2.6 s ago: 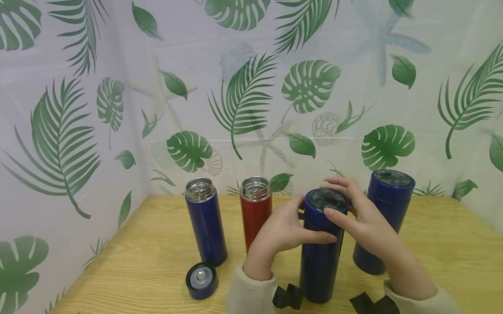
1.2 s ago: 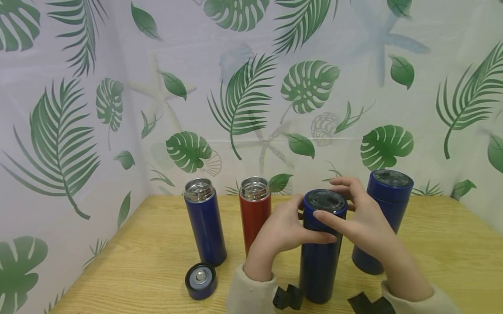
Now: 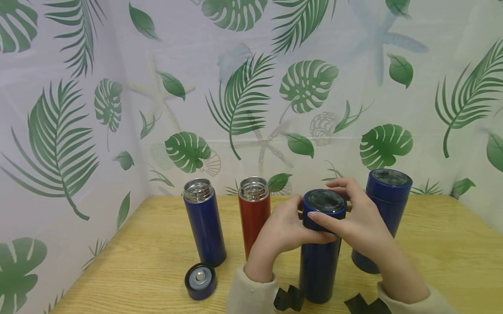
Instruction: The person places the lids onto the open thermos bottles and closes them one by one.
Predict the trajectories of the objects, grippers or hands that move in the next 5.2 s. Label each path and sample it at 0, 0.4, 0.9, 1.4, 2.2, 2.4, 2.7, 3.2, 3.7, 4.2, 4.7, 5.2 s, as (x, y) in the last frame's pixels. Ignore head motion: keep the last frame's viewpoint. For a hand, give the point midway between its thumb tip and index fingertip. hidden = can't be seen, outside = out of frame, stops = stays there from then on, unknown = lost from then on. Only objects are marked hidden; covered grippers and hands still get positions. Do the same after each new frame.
dark blue thermos bottle: (320, 258) (320, 258) (318, 258) (318, 258) (317, 257) (317, 258) (319, 257) (318, 256) (321, 241) (323, 232) (319, 230) (319, 230)
blue thermos lid: (325, 207) (324, 207) (324, 207) (323, 206) (323, 205) (323, 205) (323, 205) (323, 206) (326, 193) (329, 186) stops
left hand: (327, 214) (326, 214) (324, 214) (324, 213) (322, 214) (322, 214) (323, 213) (316, 215) (310, 209) (310, 208) (311, 205) (313, 199)
right hand: (321, 195) (321, 192) (322, 193) (319, 195) (318, 195) (318, 195) (321, 193) (320, 200) (329, 190) (332, 183) (336, 180) (329, 189)

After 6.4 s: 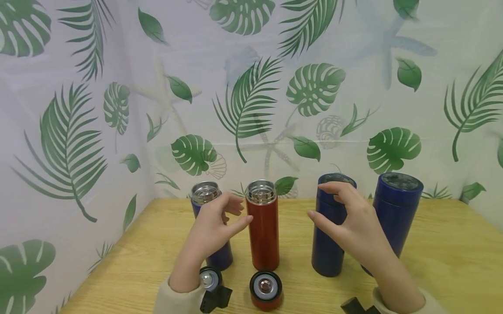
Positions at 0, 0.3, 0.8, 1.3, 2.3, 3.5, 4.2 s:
right hand: (317, 196) (308, 195) (287, 215) (271, 239) (267, 273) (269, 277) (270, 277)

